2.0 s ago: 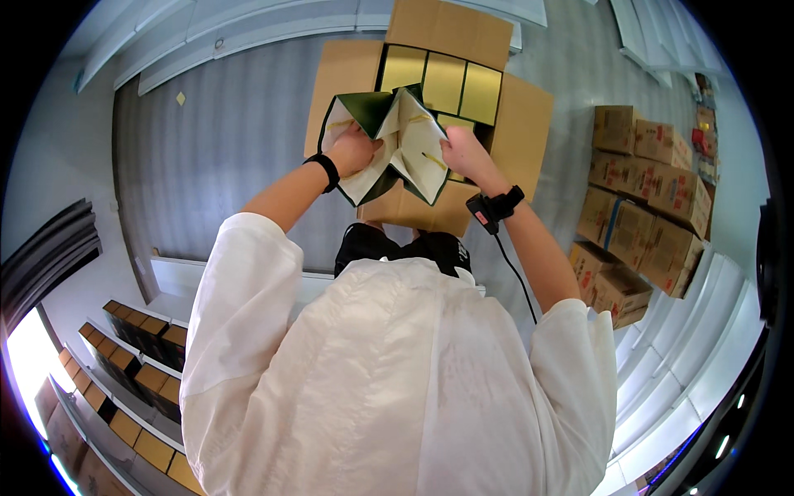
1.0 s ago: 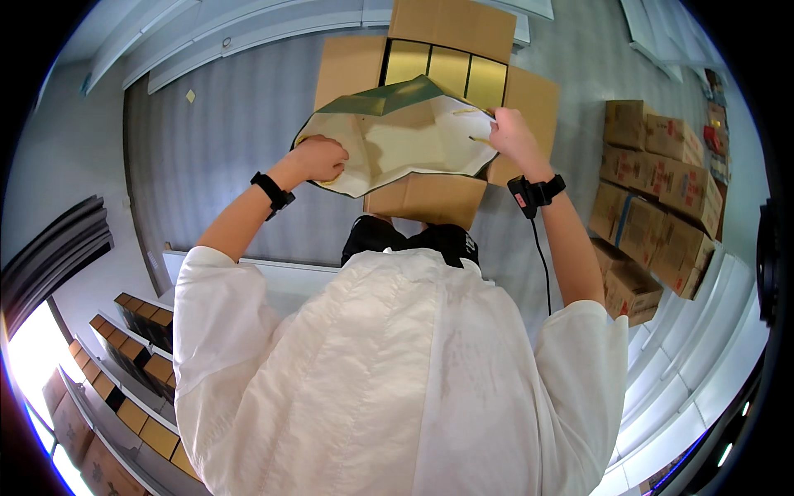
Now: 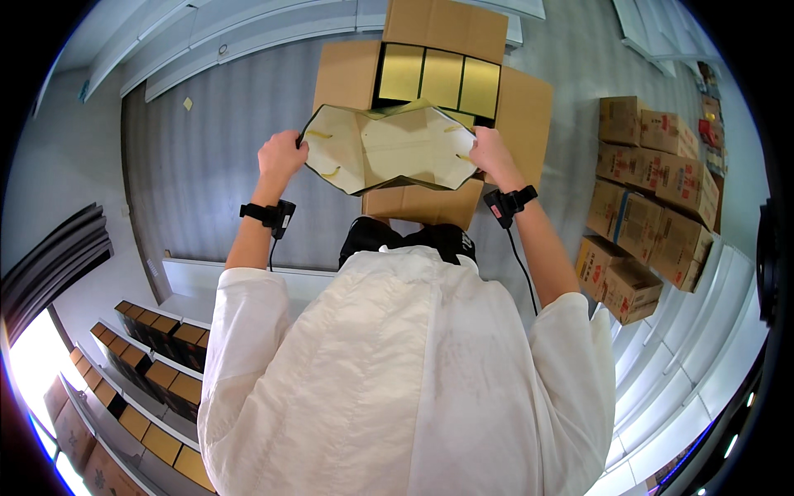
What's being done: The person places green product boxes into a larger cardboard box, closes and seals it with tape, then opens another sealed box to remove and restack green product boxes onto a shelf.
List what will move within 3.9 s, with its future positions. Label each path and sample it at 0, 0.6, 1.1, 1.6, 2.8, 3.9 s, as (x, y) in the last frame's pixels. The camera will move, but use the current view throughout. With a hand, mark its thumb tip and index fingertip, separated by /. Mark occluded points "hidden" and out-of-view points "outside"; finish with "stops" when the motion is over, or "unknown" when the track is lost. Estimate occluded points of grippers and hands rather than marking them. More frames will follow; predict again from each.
green paper gift bag with yellow cord handles: (387, 148) (393, 148) (385, 160) (362, 167) (410, 135) (416, 136)
green product box with gold top: (459, 122) (459, 122) (459, 122) (450, 128) (555, 146) (562, 115)
left hand: (304, 143)/(296, 144) (352, 170)/(346, 125) (356, 203)/(333, 146) (338, 212)/(313, 163) (365, 167)/(355, 111) (426, 165)/(380, 114)
right hand: (473, 146)/(472, 143) (443, 126)/(449, 144) (462, 146)/(473, 143) (425, 147)/(475, 130) (575, 167)/(619, 110) (652, 171)/outside

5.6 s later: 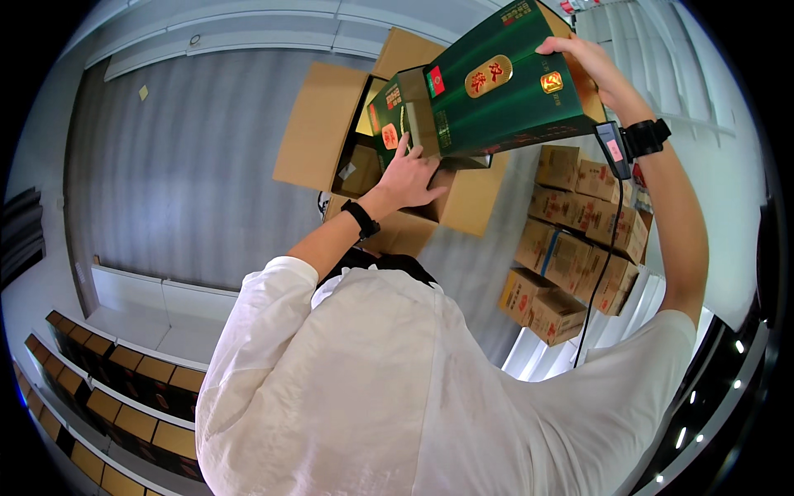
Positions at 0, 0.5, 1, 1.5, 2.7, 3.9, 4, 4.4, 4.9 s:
green paper gift bag with yellow cord handles: (409, 122) (417, 118) (427, 122) (431, 119) (432, 124) (457, 126) stops
green product box with gold top: (509, 87) (490, 99) (455, 124) (448, 118) (451, 122) (465, 130) stops
left hand: (425, 177)/(437, 164) (422, 175)/(438, 170) (414, 185)/(422, 174) (409, 178)/(413, 166) (389, 140)/(390, 118) (405, 129)/(409, 118) (402, 133)/(404, 126) (404, 140)/(403, 128) (410, 135)/(407, 122)
right hand: (545, 47)/(544, 52) (502, 87)/(531, 61) (441, 125)/(488, 95) (430, 124)/(478, 94) (482, 143)/(480, 127) (493, 161)/(495, 159) (492, 158)/(494, 157) (508, 150)/(505, 154) (505, 150)/(503, 152)

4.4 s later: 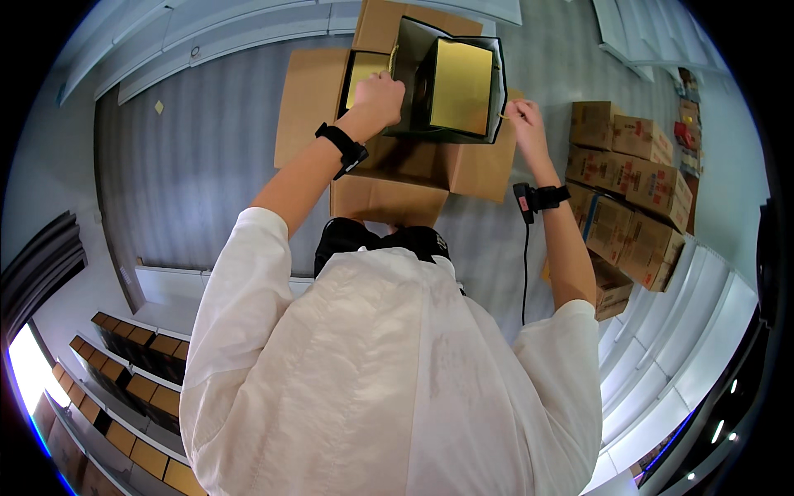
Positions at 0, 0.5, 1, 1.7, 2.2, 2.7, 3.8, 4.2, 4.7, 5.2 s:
green paper gift bag with yellow cord handles: (447, 83) (447, 84) (435, 84) (429, 81) (442, 85) (445, 83) (374, 154) (268, 306) (270, 338) (321, 318)
green product box with gold top: (457, 87) (458, 86) (452, 87) (444, 85) (451, 88) (460, 87) (388, 139) (257, 296) (266, 334) (317, 314)
left hand: (390, 110)/(387, 98) (396, 104)/(390, 91) (388, 100)/(387, 92) (362, 79)/(363, 84) (386, 70)/(390, 76) (381, 54)/(383, 67) (255, 138)/(295, 106) (189, 396)/(199, 358) (250, 362)/(252, 349) (300, 332)/(301, 323)
right hand: (509, 104)/(507, 109) (509, 105)/(509, 107) (487, 93)/(477, 89) (478, 90)/(477, 94) (507, 86)/(503, 93) (519, 75)/(511, 83) (398, 18)/(398, 45) (160, 211)/(182, 210) (226, 318)/(235, 310) (302, 324)/(306, 311)

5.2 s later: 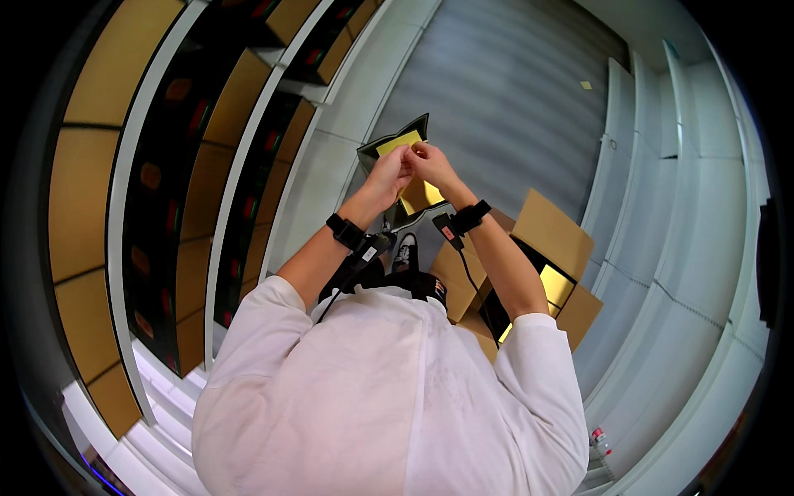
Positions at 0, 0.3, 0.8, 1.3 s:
green paper gift bag with yellow cord handles: (403, 174) (383, 200) (363, 220) (351, 211)
green product box with gold top: (411, 172) (389, 201) (366, 219) (351, 209)
left hand: (404, 145)/(415, 153) (381, 183)/(389, 189) (358, 231)/(367, 231) (318, 241)/(319, 239)
right hand: (403, 149)/(408, 157) (383, 184)/(383, 191) (363, 215)/(365, 218) (339, 204)/(344, 203)

